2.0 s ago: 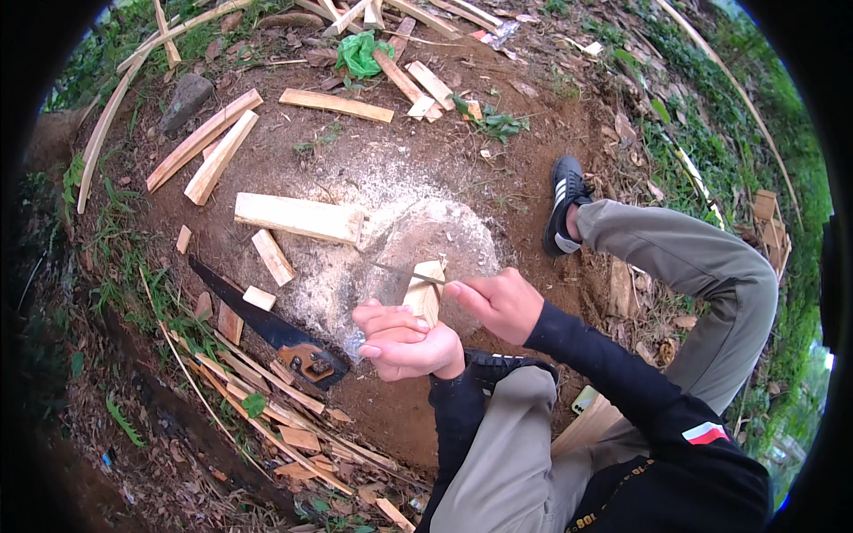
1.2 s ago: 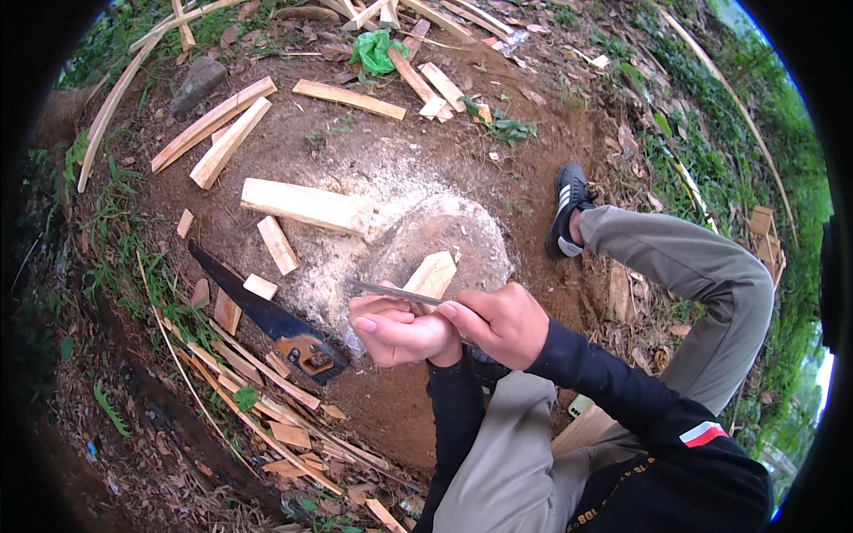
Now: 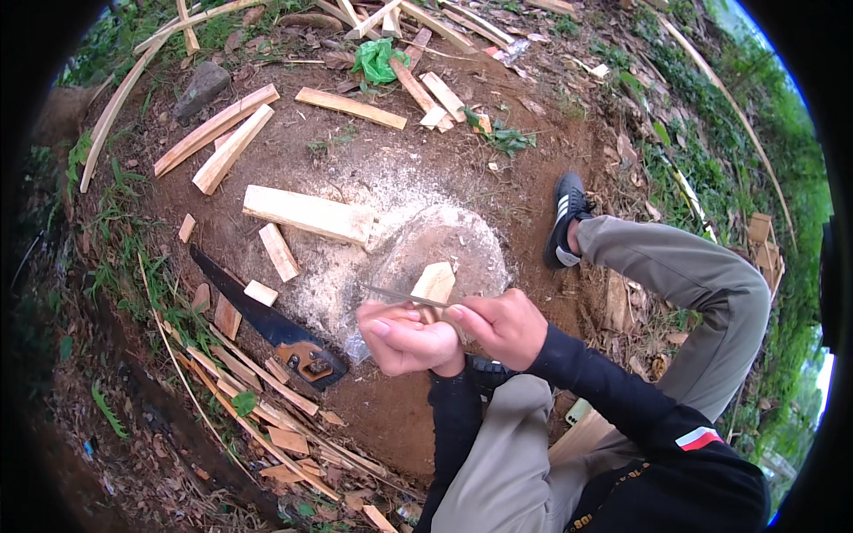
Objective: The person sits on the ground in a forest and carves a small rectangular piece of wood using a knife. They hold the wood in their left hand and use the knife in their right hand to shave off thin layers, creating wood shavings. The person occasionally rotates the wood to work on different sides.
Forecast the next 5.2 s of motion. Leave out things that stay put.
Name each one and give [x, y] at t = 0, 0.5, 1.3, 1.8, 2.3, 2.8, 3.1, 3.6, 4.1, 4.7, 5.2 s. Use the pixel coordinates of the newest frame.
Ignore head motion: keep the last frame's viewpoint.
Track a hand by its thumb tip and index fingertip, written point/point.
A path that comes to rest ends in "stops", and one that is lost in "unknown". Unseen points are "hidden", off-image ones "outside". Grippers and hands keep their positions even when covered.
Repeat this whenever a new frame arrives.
knife: [416, 300] [421, 303] [415, 302] [430, 291] [438, 278] [421, 295] [422, 301] [446, 276] [443, 254] [425, 261] [429, 307]
left hand: [367, 323]/[407, 326] [369, 323]/[409, 328] [377, 319]/[415, 324] [436, 317]/[427, 309] [456, 305]/[448, 309] [439, 311]/[430, 316] [427, 318]/[421, 323] [423, 314]/[411, 316] [418, 321]/[403, 322] [427, 320]/[413, 320] [411, 329]/[400, 324]
right hand: [454, 319]/[463, 326] [455, 322]/[480, 329] [457, 322]/[470, 333] [469, 315]/[477, 323] [476, 306]/[473, 310] [468, 316]/[471, 327] [466, 320]/[472, 328] [472, 292]/[496, 307] [443, 309]/[436, 297] [440, 297]/[444, 286] [466, 327]/[487, 337]

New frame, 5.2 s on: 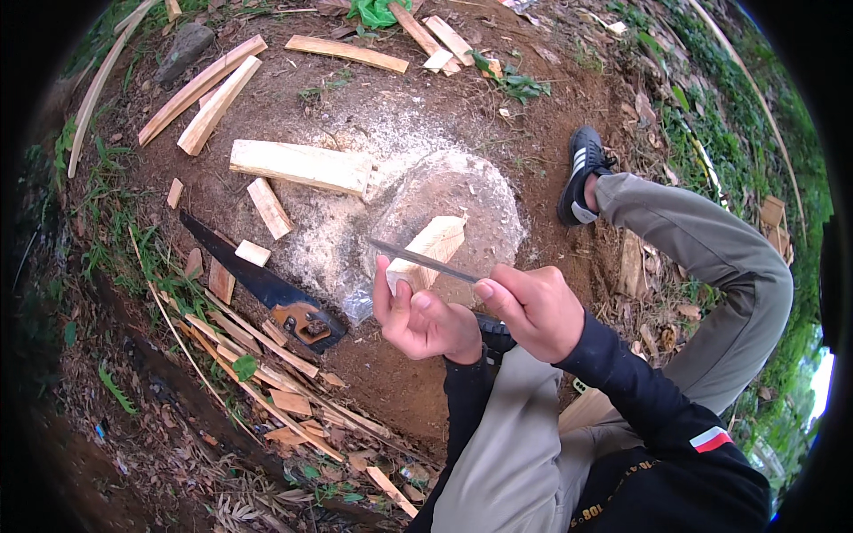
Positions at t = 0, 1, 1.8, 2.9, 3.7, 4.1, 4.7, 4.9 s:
small carved wood block: [425, 255] [437, 254] [436, 253] [440, 255] [433, 284] [453, 308] stops
knife: [435, 265] [489, 243] hidden [440, 271] [456, 252] [446, 290] stops
left hand: [414, 290]/[401, 285] [423, 281]/[419, 280] [436, 282]/[430, 285] [439, 290]/[427, 288] [396, 269]/[387, 228] [429, 294]/[403, 243] [428, 299]/[401, 267] [426, 302]/[404, 269]
right hand: [478, 290]/[501, 301] [514, 264]/[525, 298] [514, 263]/[530, 285] [487, 293]/[505, 305] [491, 271]/[527, 270] [493, 298]/[536, 281] [492, 301]/[537, 278] [492, 297]/[539, 274]

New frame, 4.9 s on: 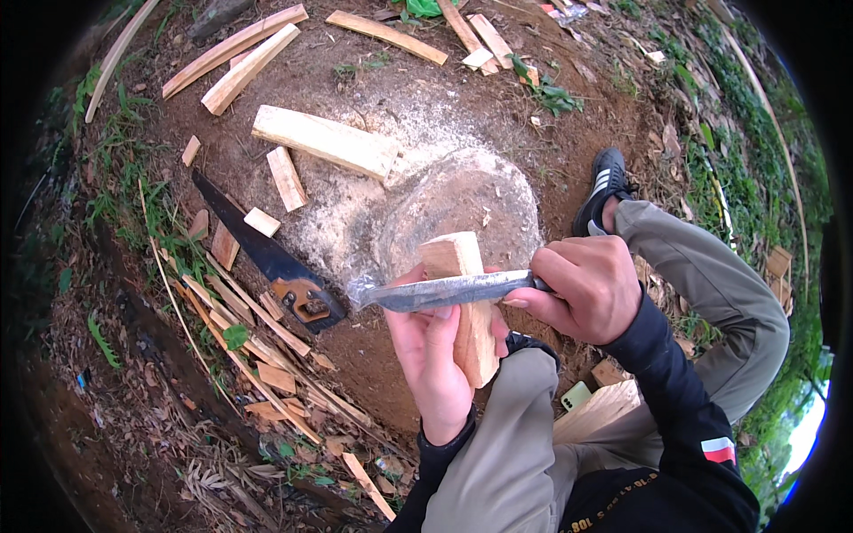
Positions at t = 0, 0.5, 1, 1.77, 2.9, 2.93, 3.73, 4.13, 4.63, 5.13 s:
small carved wood block: [462, 310] [473, 303] [454, 292] [432, 310] [432, 312] [432, 313] [455, 315] [428, 296] [446, 294] [424, 285]
knife: [461, 288] [464, 279] [451, 266] [454, 292] [450, 192] [449, 215] [448, 220] [455, 301] [448, 303] [452, 239]
left hand: [444, 297]/[423, 260] [455, 303]/[437, 251] [446, 295]/[423, 264] [426, 317]/[393, 276] [423, 328]/[397, 281] [419, 327]/[393, 281] [439, 327]/[417, 285] [412, 304]/[410, 269] [426, 300]/[453, 284] [398, 284]/[434, 276]
right hand: [508, 302]/[556, 286] [512, 294]/[560, 282] [494, 279]/[537, 269] [497, 302]/[545, 288] [495, 237]/[540, 245] [500, 246]/[542, 255] [489, 245]/[538, 244] [498, 310]/[551, 291] [492, 315]/[541, 294] [493, 254]/[529, 260]

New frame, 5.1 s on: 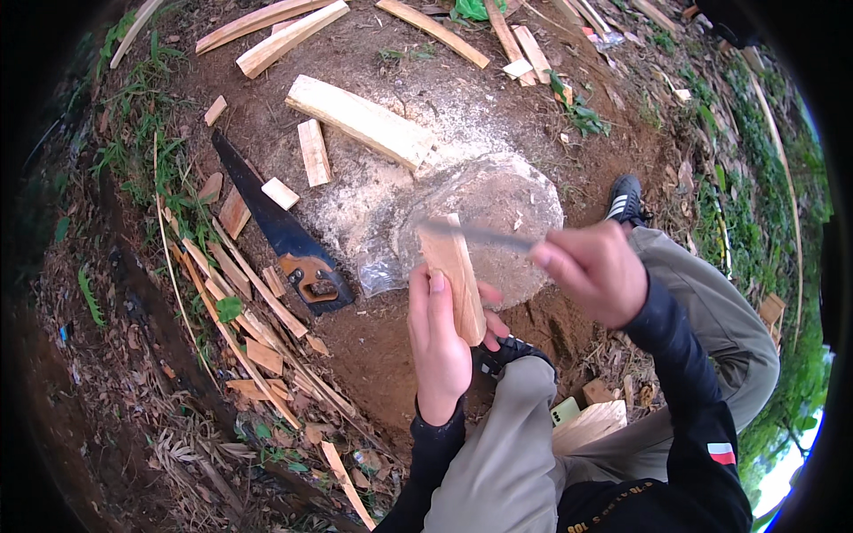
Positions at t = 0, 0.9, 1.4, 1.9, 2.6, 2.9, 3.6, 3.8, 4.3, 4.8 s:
small carved wood block: [454, 277] [488, 303] [450, 282] [459, 293] [457, 283] [462, 283] [426, 276] [426, 289] [473, 377] [380, 335]
knife: [490, 236] [488, 156] [496, 285] [496, 221] [482, 269] [482, 224] [454, 279] [451, 288] [492, 138] [407, 323]
left hand: [431, 272]/[464, 270] [468, 297]/[494, 300] [429, 283]/[461, 278] [441, 292]/[468, 285] [429, 285]/[468, 276] [439, 275]/[470, 269] [400, 277]/[442, 273] [395, 303]/[437, 288] [445, 384]/[484, 377] [368, 358]/[409, 336]
right hand: [531, 255]/[559, 267] [514, 176]/[562, 192] [520, 303]/[570, 274] [518, 249]/[578, 243] [507, 285]/[559, 267] [497, 246]/[555, 243] [477, 291]/[541, 289] [482, 313]/[555, 306] [518, 167]/[595, 216] [428, 344]/[515, 320]

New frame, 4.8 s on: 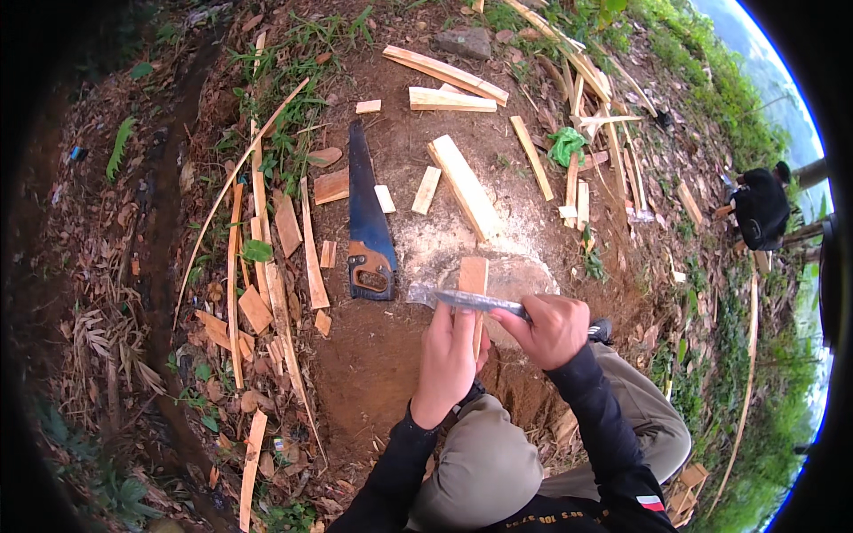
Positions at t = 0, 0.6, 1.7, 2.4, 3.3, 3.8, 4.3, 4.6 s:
small carved wood block: [472, 298] [436, 308] [460, 365] [469, 371] [480, 376] [479, 374] [466, 372] [478, 373]
knife: [482, 302] [454, 308] [556, 222] [487, 327] [567, 233] [495, 350] stops
left hand: [465, 304]/[480, 309] [422, 309]/[441, 311] [445, 362]/[475, 370] [452, 361]/[476, 368] [465, 373]/[486, 378] [459, 367]/[483, 367] [448, 366]/[474, 367] [459, 365]/[482, 371]
right hand: [491, 315]/[535, 324] [475, 326]/[514, 342] [563, 243]/[583, 273] [499, 344]/[544, 349] [573, 259]/[594, 280] [508, 367]/[557, 362] [543, 332]/[572, 345] [512, 367]/[557, 354]

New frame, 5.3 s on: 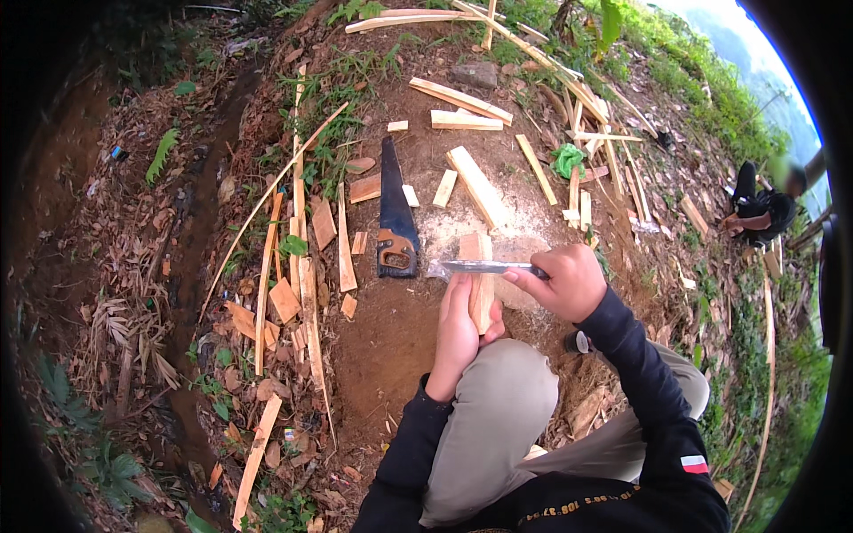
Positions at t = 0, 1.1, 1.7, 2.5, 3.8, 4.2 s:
small carved wood block: [477, 281] [512, 274] [553, 257] hidden hidden [542, 203]
knife: [493, 268] [539, 248] [568, 225] [529, 234] [531, 219] [545, 165]
hand saw: [396, 213] [396, 213] [396, 208] [404, 91] hidden hidden
left hand: [464, 271]/[483, 281] [454, 248]/[475, 268] [410, 273]/[396, 265] [400, 91]/[396, 96] [610, 197]/[598, 192] [491, 206]/[477, 214]
right hand: [509, 274]/[548, 279] [523, 267]/[544, 267] [557, 256]/[586, 262] [559, 259]/[561, 257] [556, 239]/[555, 241] [543, 198]/[557, 204]

